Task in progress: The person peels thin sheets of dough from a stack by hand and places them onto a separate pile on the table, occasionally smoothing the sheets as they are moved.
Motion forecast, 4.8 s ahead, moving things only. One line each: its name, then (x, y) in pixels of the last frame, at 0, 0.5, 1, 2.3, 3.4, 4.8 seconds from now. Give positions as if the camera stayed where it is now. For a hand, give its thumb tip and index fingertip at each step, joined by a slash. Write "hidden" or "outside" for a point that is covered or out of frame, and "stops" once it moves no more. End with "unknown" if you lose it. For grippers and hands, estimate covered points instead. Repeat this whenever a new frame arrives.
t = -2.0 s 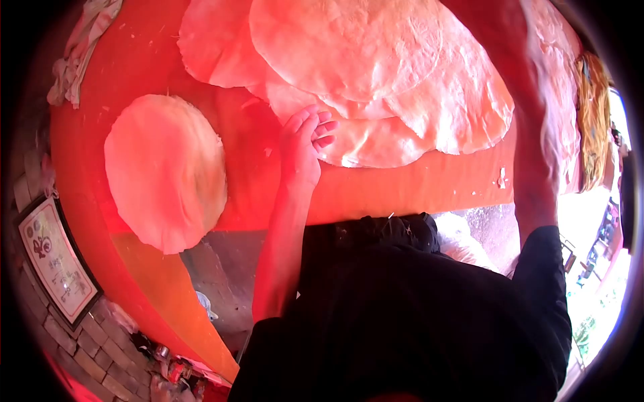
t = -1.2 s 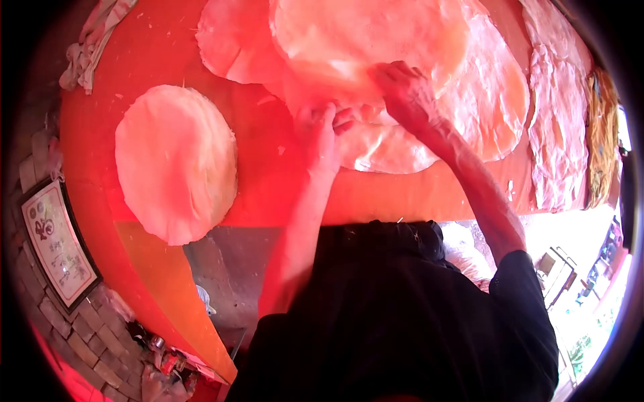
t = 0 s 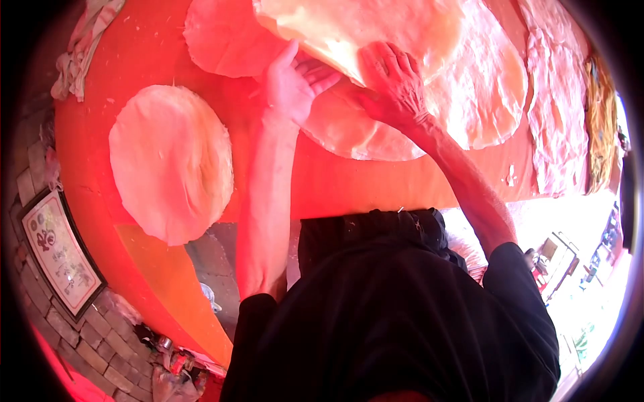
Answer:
thin round dough sheet: (360, 28) (377, 44) (394, 61) (356, 75) (147, 188) (166, 165)
thin round dough sheet: hidden (487, 71) (487, 71) (487, 71) (487, 71) (456, 54)
left hand: (294, 41)/(315, 45) (342, 103)/(351, 102) (364, 112)/(365, 109) (283, 114)/(278, 108) (135, 230)/(135, 224) (146, 221)/(140, 212)
right hand: (361, 82)/(365, 52) (449, 11)/outside (402, 146)/(397, 130) (443, 55)/(436, 50) (163, 134)/(162, 124) (438, 116)/(444, 97)

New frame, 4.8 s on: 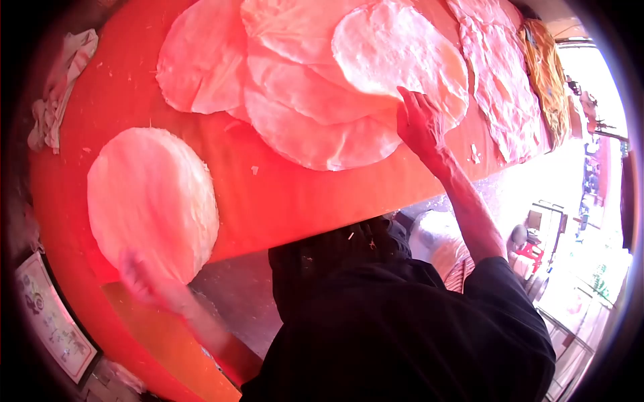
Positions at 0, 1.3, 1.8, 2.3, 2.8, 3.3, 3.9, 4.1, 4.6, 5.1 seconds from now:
thin round dough sheet: (399, 62) (346, 85) (338, 104) (345, 105) (340, 103) (335, 103) (336, 109) (343, 107) (325, 93) hidden
left hand: (139, 256)/(131, 248) (336, 134)/(344, 132) (322, 148)/(332, 138) (303, 150)/(327, 144) (308, 154)/(322, 143) (299, 148)/(303, 137) (306, 149)/(306, 139) (306, 150)/(305, 139) (261, 127)/(272, 111) unknown
right hand: (396, 113)/(397, 95) (384, 121)/(382, 114) outside (369, 139)/(368, 136) (358, 187)/(346, 148) (422, 106)/(424, 106) (424, 118)/(426, 114) (432, 116)/(435, 97) (428, 78)/(420, 65) unknown

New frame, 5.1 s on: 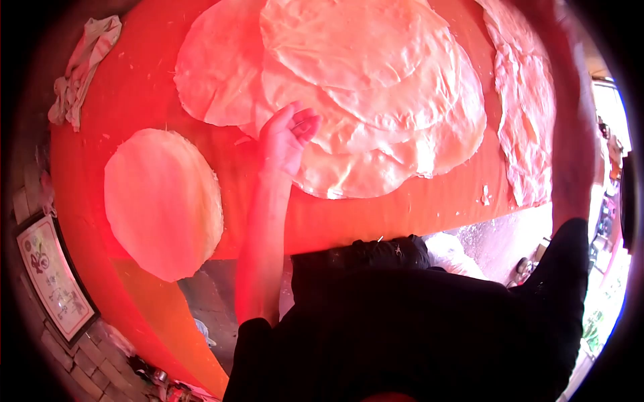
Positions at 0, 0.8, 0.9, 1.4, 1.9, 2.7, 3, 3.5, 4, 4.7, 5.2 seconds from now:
thin round dough sheet: hidden (346, 29) (344, 28) (337, 14) (332, 29) (330, 71) (329, 86) (328, 110) (353, 90) (382, 69) (380, 54)

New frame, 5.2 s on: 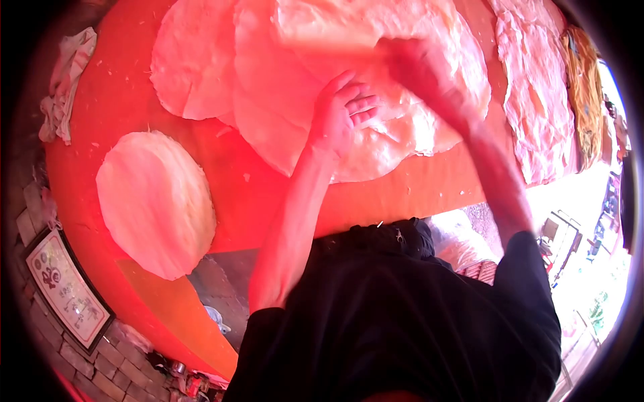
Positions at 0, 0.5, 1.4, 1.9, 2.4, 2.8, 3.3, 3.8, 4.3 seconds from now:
thin round dough sheet: (362, 22) (356, 24) (464, 46) (393, 68) (382, 81) (368, 47) (347, 55) (329, 59) (328, 50)
left hand: (356, 88)/(357, 76) (345, 93)/(337, 87) (355, 110)/(344, 96) (332, 135)/(334, 138) (333, 127)/(339, 122) (307, 134)/(311, 128) (318, 125)/(320, 128) (315, 126)/(323, 125) (301, 111)/(318, 102)
right hand: (394, 65)/(387, 46) (442, 54)/(448, 50) (508, 36)/(511, 23) (413, 132)/(411, 130) (372, 142)/(368, 131) (409, 105)/(405, 96) (376, 103)/(364, 95) (309, 113)/(311, 103) (354, 96)/(346, 84)

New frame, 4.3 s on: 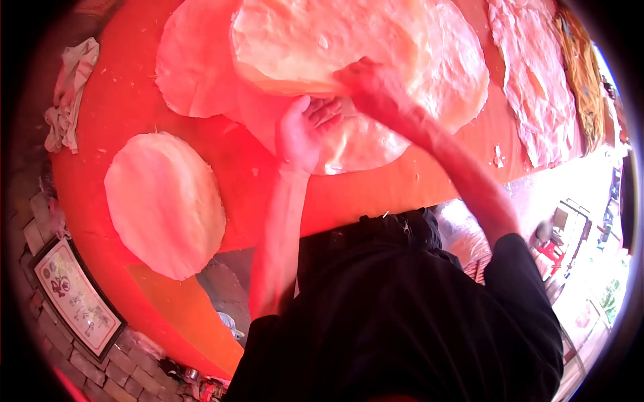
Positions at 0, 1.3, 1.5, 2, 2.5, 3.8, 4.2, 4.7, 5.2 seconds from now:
thin round dough sheet: (327, 42) (349, 38) (342, 47) (330, 43) (333, 32) (333, 108) (331, 98) (300, 117) (305, 119)
left hand: (305, 100)/(321, 92) (303, 85)/(309, 82) (306, 88)/(313, 85) (306, 89)/(319, 86) (302, 91)/(324, 91) (335, 166)/(330, 162) (349, 175)/(334, 156) (240, 185)/(238, 168) (249, 180)/(245, 173)
right hand: (355, 85)/(347, 74) outside (371, 49)/(369, 30) outside (348, 83)/(348, 77) (314, 166)/(331, 114) (334, 152)/(334, 133) (376, 71)/(369, 68) (385, 77)/(371, 67)

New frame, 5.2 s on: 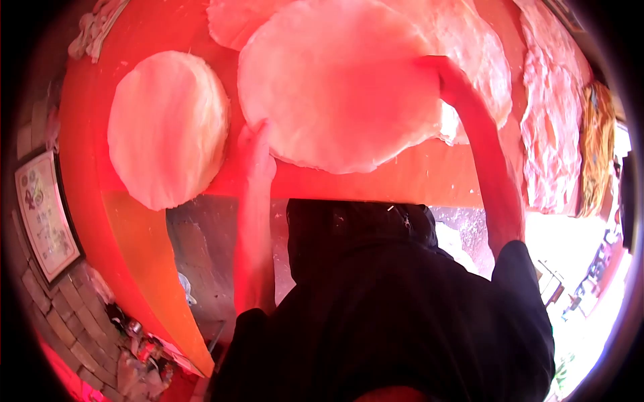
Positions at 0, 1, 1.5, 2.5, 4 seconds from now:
thin round dough sheet: (339, 85) (152, 139) (163, 136) (164, 127) (164, 127)
thin round dough sheet: hidden (335, 38) (335, 38) (401, 22) (394, 8)
left hand: (268, 122)/(264, 116) (126, 197)/(122, 185) (130, 189)/(133, 179) (163, 118)/(148, 105) (361, 46)/(365, 44)
right hand: (423, 73)/(413, 62) (180, 90)/(179, 85) (196, 100)/(196, 86) (419, 77)/(420, 58) (412, 46)/(407, 34)

